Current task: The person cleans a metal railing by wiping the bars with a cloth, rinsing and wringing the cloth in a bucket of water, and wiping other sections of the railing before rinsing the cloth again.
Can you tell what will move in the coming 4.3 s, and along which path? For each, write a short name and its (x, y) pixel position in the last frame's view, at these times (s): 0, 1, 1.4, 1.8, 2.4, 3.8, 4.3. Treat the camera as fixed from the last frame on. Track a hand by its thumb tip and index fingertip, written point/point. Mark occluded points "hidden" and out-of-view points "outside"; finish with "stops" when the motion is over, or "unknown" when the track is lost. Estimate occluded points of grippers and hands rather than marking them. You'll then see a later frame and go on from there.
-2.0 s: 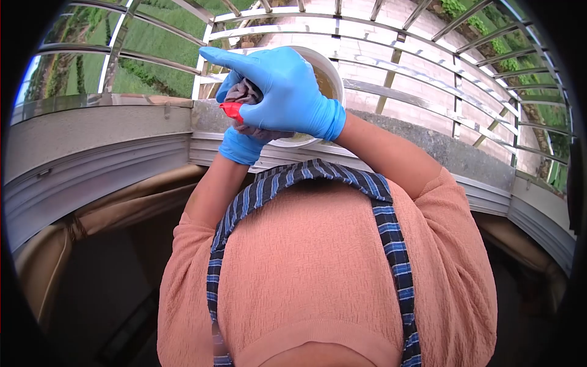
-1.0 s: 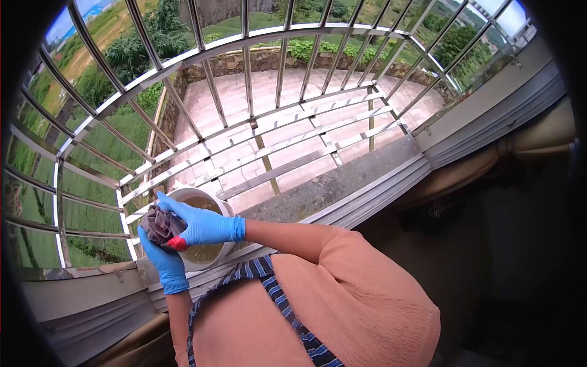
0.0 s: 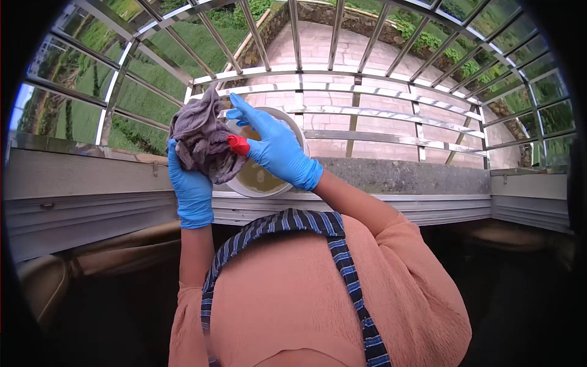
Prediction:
grey-purple cloth: (206, 139) (231, 145) (316, 87) (343, 88) (266, 72) (205, 58) (218, 83)
white plastic bucket: (262, 158) (276, 149) (354, 115) (373, 112) stops
left hand: (171, 146)/(184, 128) (197, 133)/(211, 119) (288, 66)/(309, 62) (332, 72)/(336, 59) (249, 74)/(261, 64) (197, 137)/(192, 135) (197, 137)/(193, 136)
right hand: (235, 140)/(242, 98) (314, 147)/(313, 114) (388, 123)/(389, 101) (410, 115)/(409, 99) (260, 115)/(272, 83) (199, 66)/(203, 55) (211, 80)/(215, 72)

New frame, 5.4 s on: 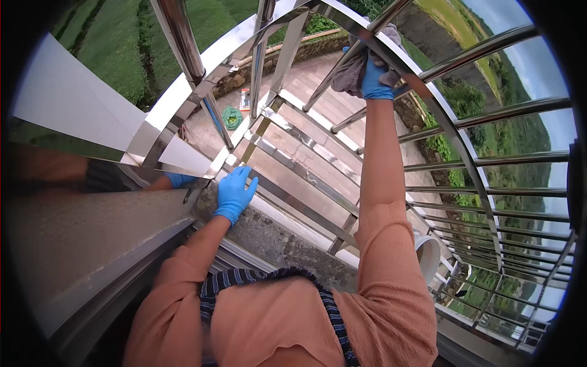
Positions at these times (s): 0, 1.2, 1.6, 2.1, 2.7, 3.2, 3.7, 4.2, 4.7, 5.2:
grey-purple cloth: (356, 69) (322, 180) (327, 186) (334, 201) (368, 218) (383, 227) (333, 218) (326, 179) (342, 131) (347, 98)
left hand: (255, 180)/(249, 169) (257, 180)/(250, 174) (255, 180)/(249, 174) (261, 175)/(250, 159) (287, 179)/(310, 178) (293, 197)/(314, 197) (314, 210)/(344, 190) (296, 123)/(302, 99) (340, 67)/(343, 60) (358, 48)/(361, 47)
right hand: (362, 50)/(371, 42) (319, 196)/(320, 176) (359, 163)/(352, 159) (386, 174)/(372, 169) (430, 267)/(427, 217) (447, 271)/(443, 237) (357, 236)/(350, 219) (367, 227)/(364, 209) (369, 166)/(362, 149) (340, 131)/(344, 117)

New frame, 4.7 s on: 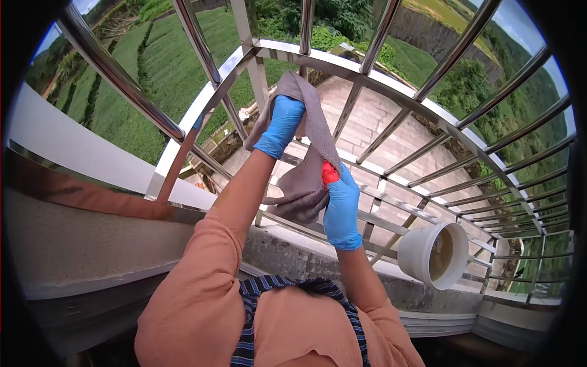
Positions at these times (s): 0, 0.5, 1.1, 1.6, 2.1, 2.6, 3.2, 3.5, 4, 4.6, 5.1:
grey-purple cloth: (314, 147) (311, 117) (301, 148) (312, 109) (306, 115) (309, 128) (301, 137) (297, 131) (286, 111) (278, 110) (268, 111)
left hand: (304, 92)/(305, 85) (308, 71)/(311, 68) (296, 114)/(291, 104) (314, 44)/(300, 39) (310, 50)/(297, 40) (299, 76)/(292, 59) (284, 87)/(260, 74) (288, 74)/(267, 57) (269, 54)/(258, 51) (263, 63)/(251, 59) (250, 63)/(249, 60)
right hand: (327, 167)/(324, 155) (309, 147)/(314, 134) (310, 189)/(312, 174) (328, 140)/(325, 127) (325, 152)/(323, 140) (321, 181)/(319, 173) (320, 177)/(315, 167) (320, 177)/(316, 168) (315, 159)/(307, 150) (309, 154)/(303, 146) (294, 155)/(286, 151)

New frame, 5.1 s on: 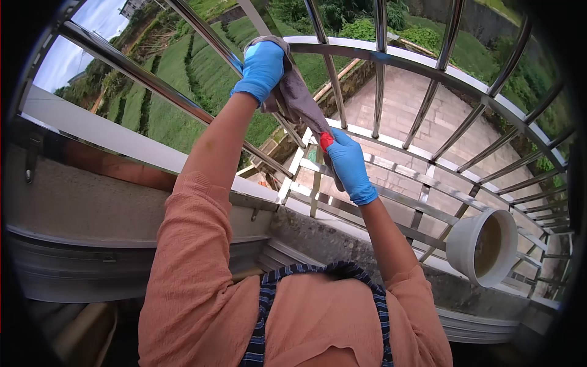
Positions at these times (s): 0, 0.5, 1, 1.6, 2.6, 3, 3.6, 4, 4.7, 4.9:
grey-purple cloth: (298, 99) (314, 90) (320, 110) (326, 120) (319, 122) (328, 127) (309, 114) (324, 137) (326, 153) (330, 158)
left hand: (277, 60)/(276, 57) (288, 47)/(283, 45) (284, 64)/(281, 64) (290, 83)/(285, 76) (286, 65)/(284, 64) (280, 88)/(276, 84) (271, 57)/(284, 55) (297, 91)/(302, 94) (313, 123)/(309, 124) (321, 134)/(320, 134)
right hand: (324, 137)/(319, 135) (337, 133)/(331, 129) (356, 149)/(350, 143) (352, 153)/(346, 148) (344, 152)/(339, 147) (349, 161)/(346, 155) (324, 134)/(320, 133) (337, 146)/(333, 149) (338, 165)/(337, 168) (344, 169)/(343, 170)

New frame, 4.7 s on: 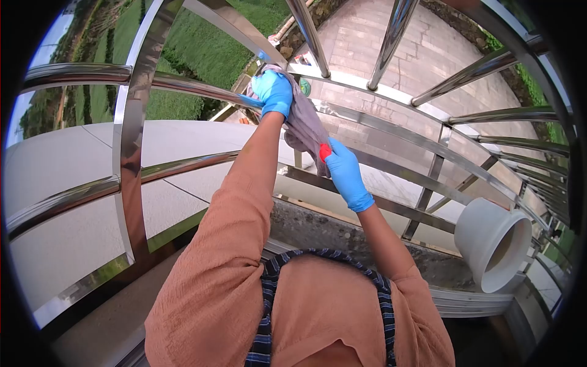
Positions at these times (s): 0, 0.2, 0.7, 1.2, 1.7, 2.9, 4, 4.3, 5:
grey-purple cloth: (303, 119) (310, 129) (334, 146) (301, 159) (301, 191) (273, 103) (292, 123) (300, 128) (300, 128)
left hand: (280, 74)/(275, 76) (293, 89)/(292, 89) (252, 123)/(272, 106) (234, 127)/(276, 104) (306, 227)/(308, 192) (291, 146)/(282, 133) (292, 134)/(289, 128) stops
right hand: (323, 147)/(321, 146) (333, 153)/(330, 150) (380, 204)/(378, 193) (360, 194)/(353, 187) (294, 229)/(290, 210) (245, 32)/(247, 16) (280, 62)/(278, 46) (289, 74)/(288, 66) (284, 73)/(288, 66)

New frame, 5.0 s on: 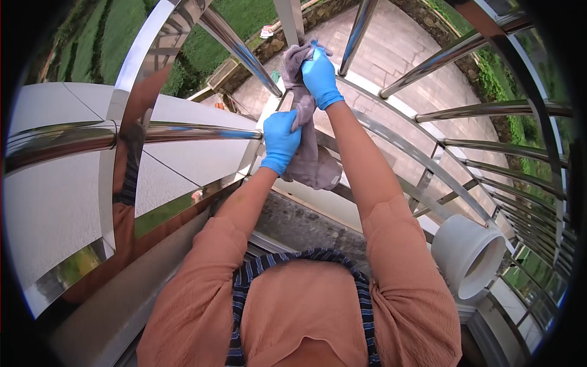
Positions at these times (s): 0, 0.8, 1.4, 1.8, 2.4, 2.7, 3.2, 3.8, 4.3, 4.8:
grey-purple cloth: (306, 119) (307, 114) (308, 135) (316, 120) (311, 120) (310, 122) (313, 125) (313, 108) (314, 112) (325, 116)
right hand: (303, 60)/(308, 54) (299, 58)/(306, 53) (296, 87)/(297, 76) (330, 106)/(332, 94) (296, 62)/(306, 49) (310, 59)/(313, 47) (319, 104)/(322, 91) (340, 71)/(346, 68) (349, 99)/(350, 95) (369, 86)/(373, 71)

